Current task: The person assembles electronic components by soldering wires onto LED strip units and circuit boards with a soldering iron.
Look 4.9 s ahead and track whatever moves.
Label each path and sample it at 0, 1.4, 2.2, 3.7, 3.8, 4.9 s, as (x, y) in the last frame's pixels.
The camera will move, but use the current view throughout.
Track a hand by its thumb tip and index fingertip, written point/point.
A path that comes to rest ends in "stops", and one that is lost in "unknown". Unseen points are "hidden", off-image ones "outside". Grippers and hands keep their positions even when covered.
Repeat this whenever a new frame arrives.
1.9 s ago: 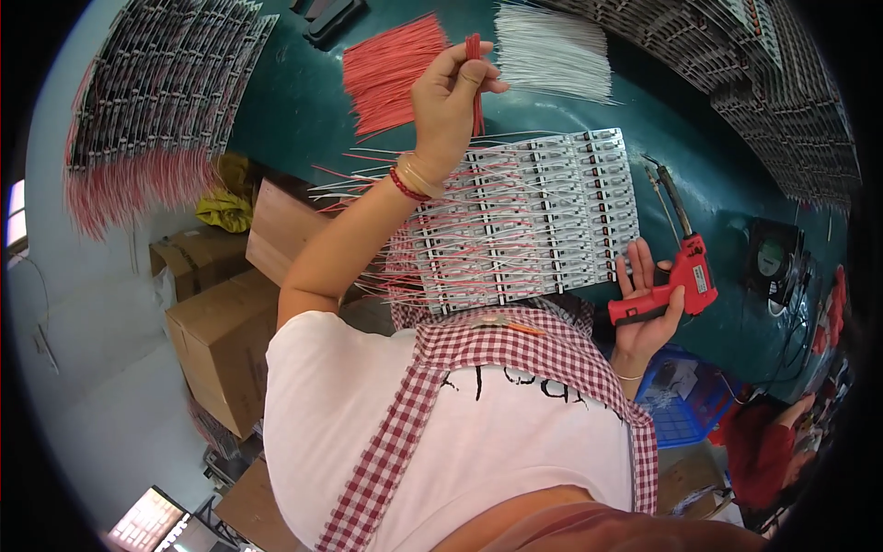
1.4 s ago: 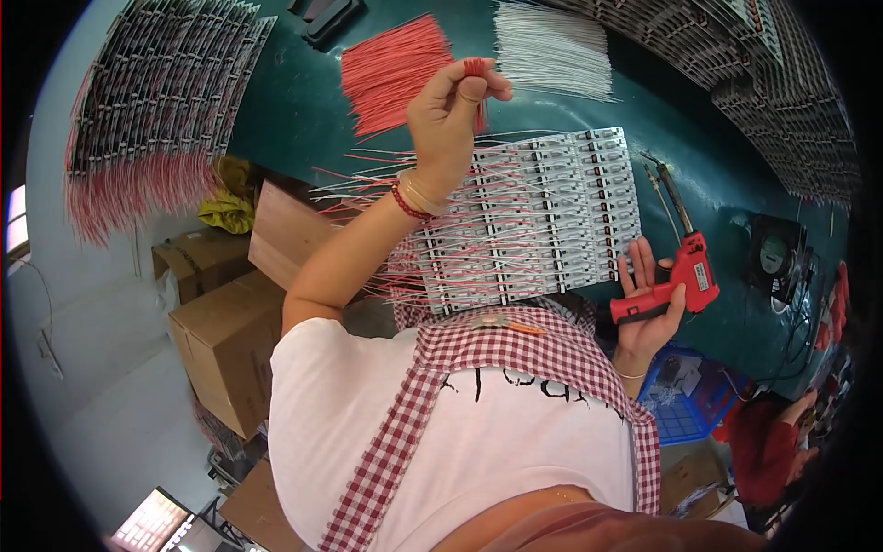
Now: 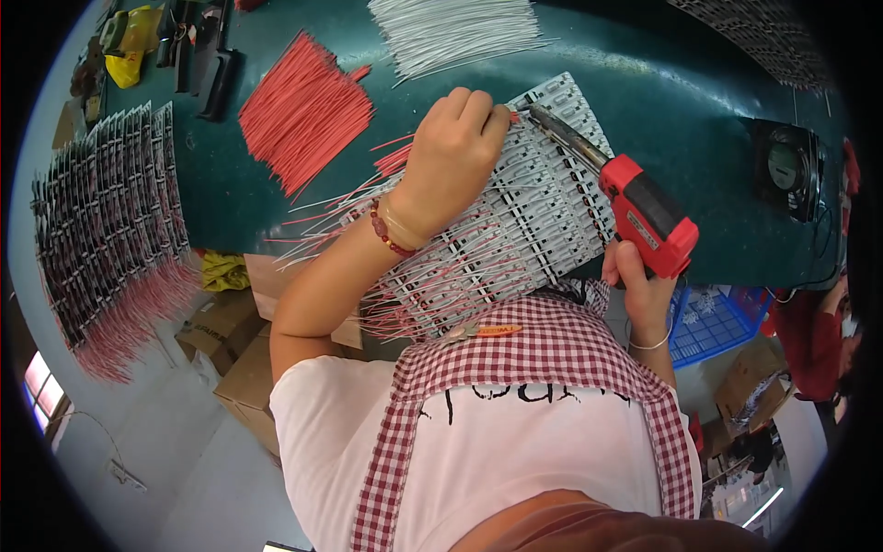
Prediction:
red soldering gun: (637, 207) (641, 204) (637, 204) (649, 225) (653, 226) (643, 240)
small bunch of red wires: (402, 156) (405, 165) (405, 167) (410, 181) (410, 181) (413, 188)
left hand: (495, 131)/(496, 117) (503, 132)/(498, 123) (500, 131)/(504, 119) (509, 145)/(510, 134) (509, 145)/(511, 134) (519, 154)/(512, 147)
right hand: (609, 244)/(614, 238) (607, 251)/(622, 226) (605, 247)/(615, 230) (627, 258)/(622, 242) (629, 261)/(624, 240) (614, 275)/(614, 269)

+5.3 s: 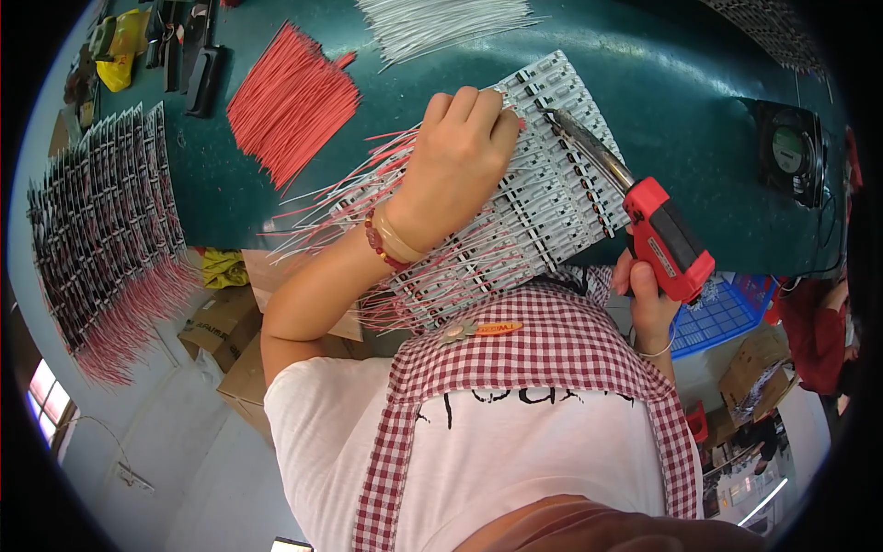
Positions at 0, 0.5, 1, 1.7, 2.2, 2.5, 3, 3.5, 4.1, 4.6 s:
red soldering gun: (660, 229) (654, 241) (647, 238) (649, 239) (666, 244) (660, 253) (650, 253) (661, 262) (661, 266) (664, 274)
small bunch of red wires: (404, 155) (413, 182) (412, 182) (411, 179) (411, 182) (419, 190) (421, 199) (423, 200) (425, 216) (420, 196)
left hand: (506, 134)/(501, 125) (514, 153)/(521, 136) (511, 152)/(527, 131) (509, 158)/(514, 138) (510, 153)/(518, 138) (516, 163)/(518, 148) (519, 163)/(530, 147) (521, 175)/(525, 162) (522, 175)/(537, 159) (524, 180)/(525, 167)
right hand: (633, 265)/(628, 221) (633, 275)/(627, 236) (622, 271)/(618, 255) (623, 275)/(625, 237) (639, 279)/(637, 232) (636, 288)/(632, 241) (624, 286)/(628, 247) (633, 297)/(621, 289) (631, 300)/(620, 291) (638, 303)/(624, 297)

